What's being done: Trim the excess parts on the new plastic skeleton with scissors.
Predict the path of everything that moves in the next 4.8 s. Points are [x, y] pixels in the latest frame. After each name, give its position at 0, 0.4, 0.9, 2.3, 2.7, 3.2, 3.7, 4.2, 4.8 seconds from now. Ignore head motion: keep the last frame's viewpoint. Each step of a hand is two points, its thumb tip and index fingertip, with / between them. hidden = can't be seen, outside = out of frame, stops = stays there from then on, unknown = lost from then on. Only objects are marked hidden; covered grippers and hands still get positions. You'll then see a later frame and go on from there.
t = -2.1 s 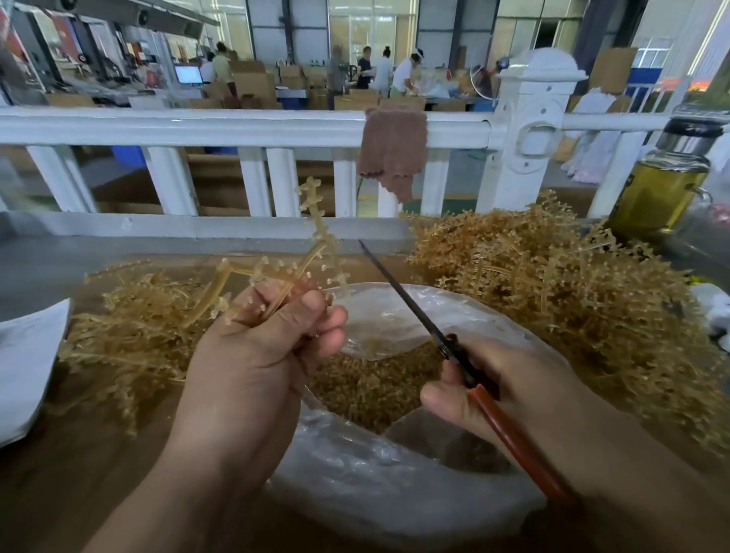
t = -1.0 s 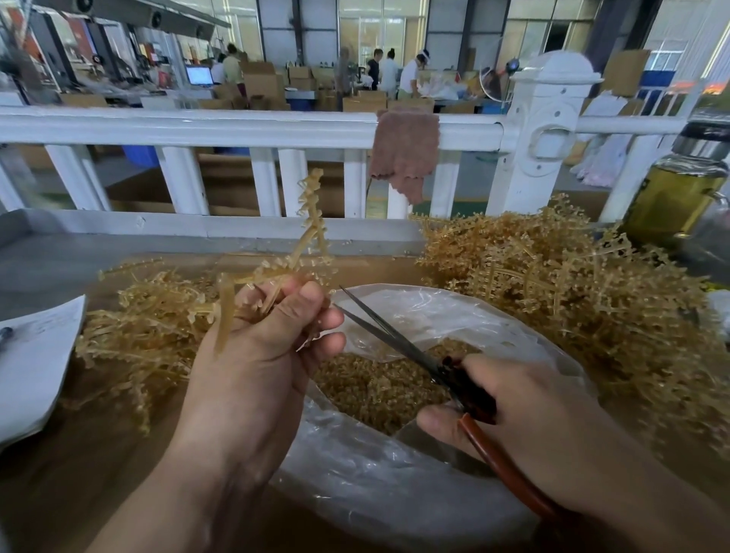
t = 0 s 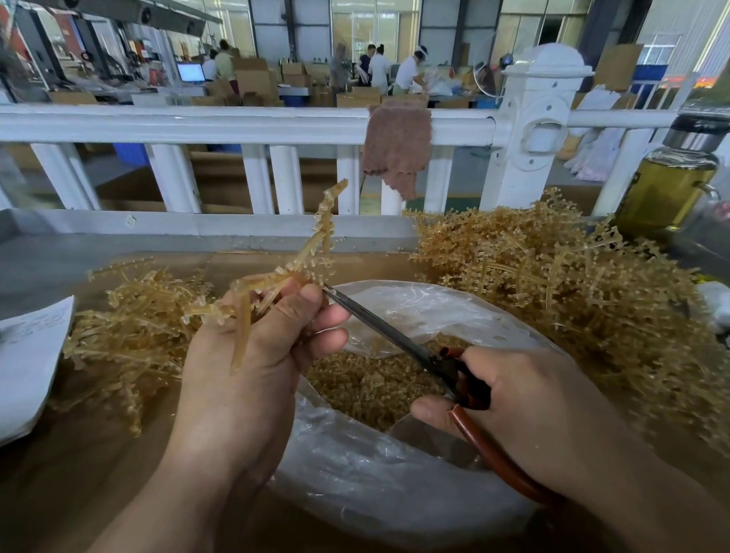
amber branched plastic skeleton: [283, 274] [282, 274] [276, 267] [295, 267] [291, 265] [286, 270] [292, 267] stops
left hand: [307, 288]/[313, 290] [307, 291]/[310, 292] [303, 289]/[305, 290] [319, 298]/[320, 301] [315, 299]/[318, 300] [313, 285]/[318, 297] [312, 294]/[312, 296] [315, 292]/[317, 298] [317, 287]/[312, 292]
right hand: [410, 414]/[476, 410] [406, 414]/[476, 410] [419, 432]/[480, 413] [420, 411]/[485, 406] [422, 413]/[484, 406] [421, 415]/[485, 410] [412, 410]/[469, 407] [420, 411]/[475, 406] [416, 404]/[479, 410]

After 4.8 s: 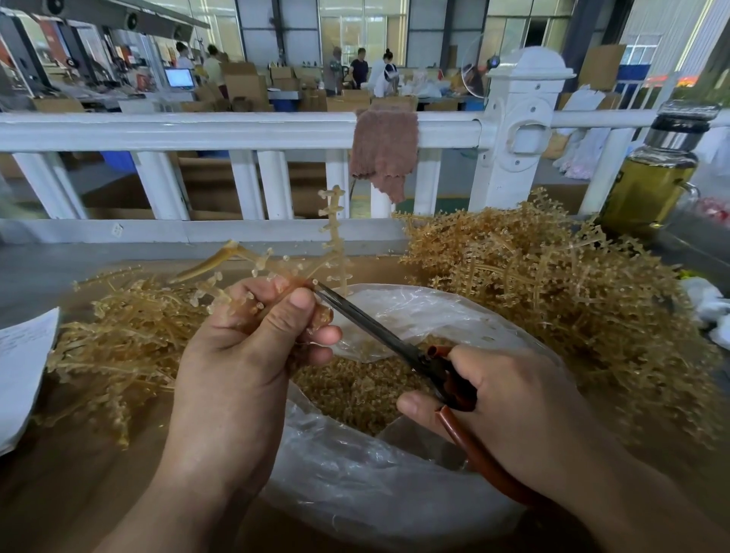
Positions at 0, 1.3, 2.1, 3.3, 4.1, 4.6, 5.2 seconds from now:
amber branched plastic skeleton: [279, 273] [279, 275] [259, 275] [287, 285] [288, 287] stops
left hand: [301, 292]/[296, 298] [297, 303]/[302, 301] [272, 286]/[282, 293] [303, 306]/[307, 306] [303, 305]/[308, 312] [307, 303]/[313, 312] [310, 291]/[317, 313]
right hand: [403, 407]/[467, 411] [400, 408]/[468, 410] [403, 415]/[452, 406] [398, 413]/[463, 409] [392, 413]/[459, 411] [406, 419]/[462, 411] [401, 418]/[468, 412]

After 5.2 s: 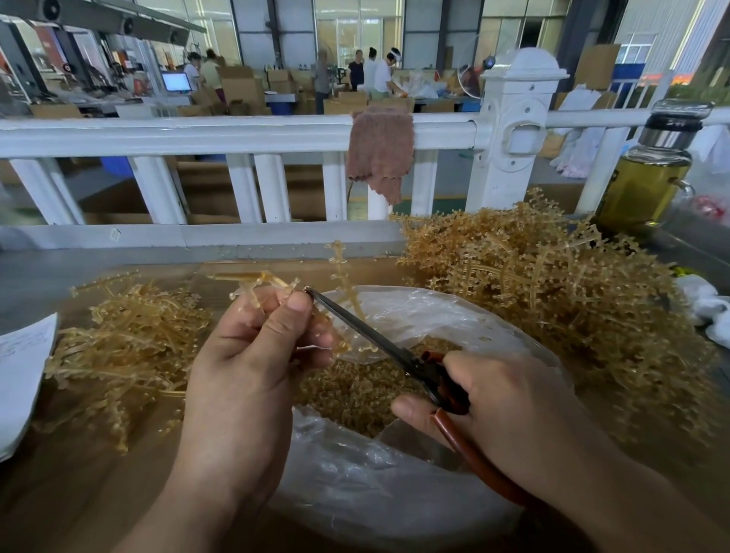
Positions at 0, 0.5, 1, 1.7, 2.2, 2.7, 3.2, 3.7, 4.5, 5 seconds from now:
red-handled scissors: [433, 380] [433, 379] [433, 380] [431, 381] [431, 380] [433, 382] [431, 382] [428, 383] [473, 330] [520, 300]
amber branched plastic skeleton: [287, 291] [290, 291] [289, 292] [289, 293] [298, 297] [311, 306] [310, 305] [309, 305] [387, 336] [422, 306]
left hand: [305, 294]/[312, 316] [301, 298]/[312, 324] [300, 300]/[309, 320] [291, 295]/[304, 318] [293, 297]/[309, 315] [305, 299]/[315, 317] [300, 307]/[310, 314] [301, 301]/[312, 312] [361, 336]/[388, 340] [395, 378]/[390, 353]
right hand: [397, 419]/[465, 412] [402, 419]/[464, 410] [402, 425]/[462, 411] [393, 414]/[456, 412] [393, 412]/[464, 414] [393, 413]/[456, 413] [395, 415]/[461, 415] [398, 409]/[455, 418] [416, 373]/[409, 375] [455, 329]/[447, 332]

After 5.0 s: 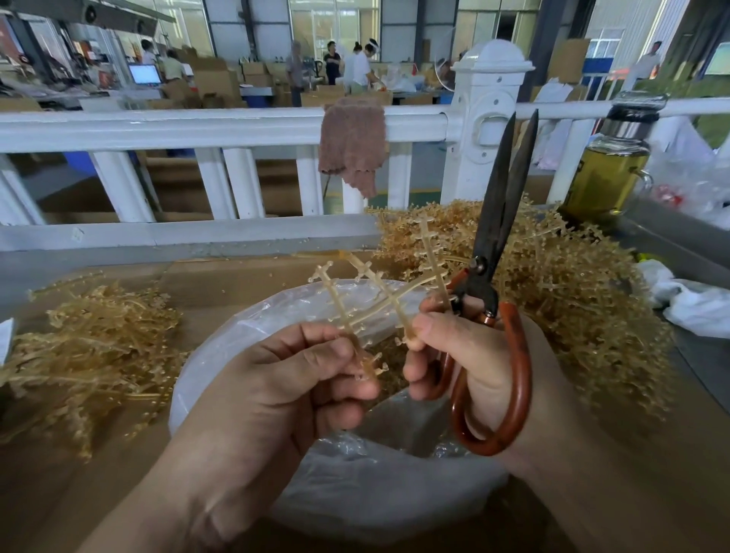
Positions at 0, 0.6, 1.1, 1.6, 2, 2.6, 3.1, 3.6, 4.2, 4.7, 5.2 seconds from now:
red-handled scissors: [479, 287] [451, 304] [404, 371] [398, 376] [398, 375] [400, 373] [398, 380] [391, 387] stops
amber branched plastic skeleton: [386, 296] [313, 282] [239, 254] [261, 249] [265, 250] [276, 270] [266, 268] [263, 262] [259, 259] [263, 252] [257, 252]
left hand: [359, 369]/[355, 345] [304, 328]/[297, 324] [235, 292]/[229, 301] [242, 293]/[242, 303] [246, 295]/[243, 303] [263, 309]/[263, 306] [255, 301]/[245, 305] [251, 301]/[250, 304] [251, 299]/[254, 303] [245, 298]/[253, 299] [244, 299]/[245, 296]
right hand: [418, 319]/[411, 322] [411, 311]/[407, 348] [359, 403]/[417, 399] [350, 410]/[420, 405] [356, 414]/[423, 406] [357, 408]/[402, 395] [357, 416]/[405, 411] [340, 418]/[409, 414] [341, 418]/[411, 412] [345, 418]/[407, 411] [347, 421]/[412, 414]

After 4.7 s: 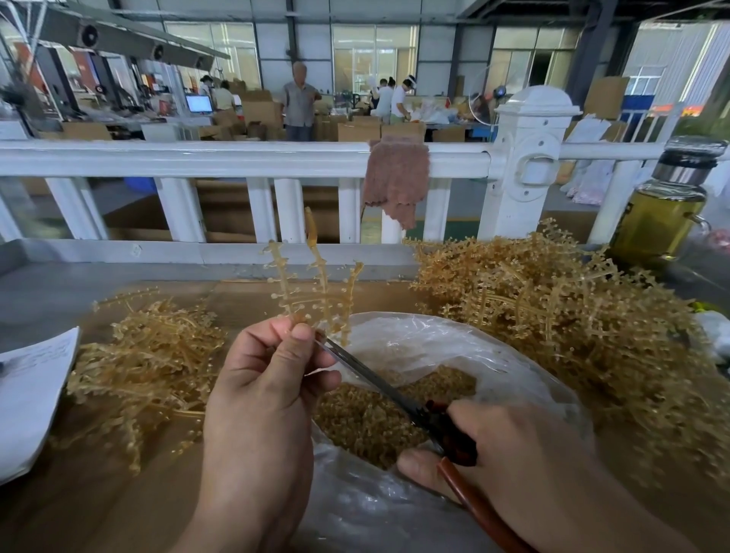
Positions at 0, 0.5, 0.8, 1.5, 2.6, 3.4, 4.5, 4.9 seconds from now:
amber branched plastic skeleton: [321, 287] [314, 286] [317, 286] [305, 299] [307, 292] [304, 292] [320, 295] [332, 292]
left hand: [302, 331]/[307, 332] [301, 331]/[300, 327] [299, 328]/[301, 328] [308, 334]/[303, 337] [299, 329]/[300, 334] [298, 328]/[299, 338] [309, 332]/[323, 342] [313, 332]/[326, 344]
right hand: [395, 462]/[453, 458] [399, 466]/[457, 462] [394, 468]/[451, 466] [404, 465]/[465, 461] [408, 471]/[464, 457] [404, 473]/[467, 460] [409, 466]/[463, 455] [407, 461]/[427, 445]

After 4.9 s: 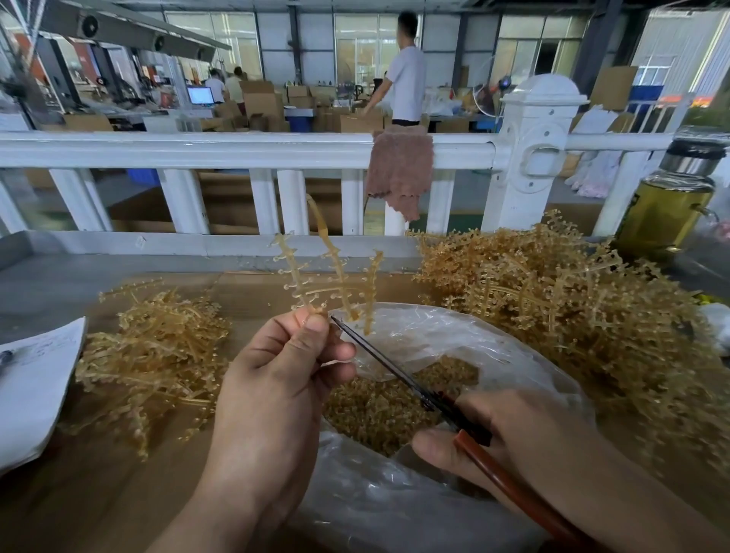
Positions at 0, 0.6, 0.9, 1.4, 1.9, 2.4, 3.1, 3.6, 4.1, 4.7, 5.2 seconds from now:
amber branched plastic skeleton: [338, 279] [354, 276] [344, 273] [332, 280] [335, 282] [315, 278] [331, 279] [331, 278] [336, 278] [343, 276] [343, 278]
right hand: [413, 442]/[431, 430] [406, 457]/[425, 397] [406, 437]/[446, 430] [419, 457]/[437, 425] [415, 446]/[461, 443] [415, 457]/[445, 427] [419, 452]/[457, 439] [417, 446]/[449, 433] [411, 440]/[448, 429] [408, 441]/[442, 434] [417, 445]/[468, 442]

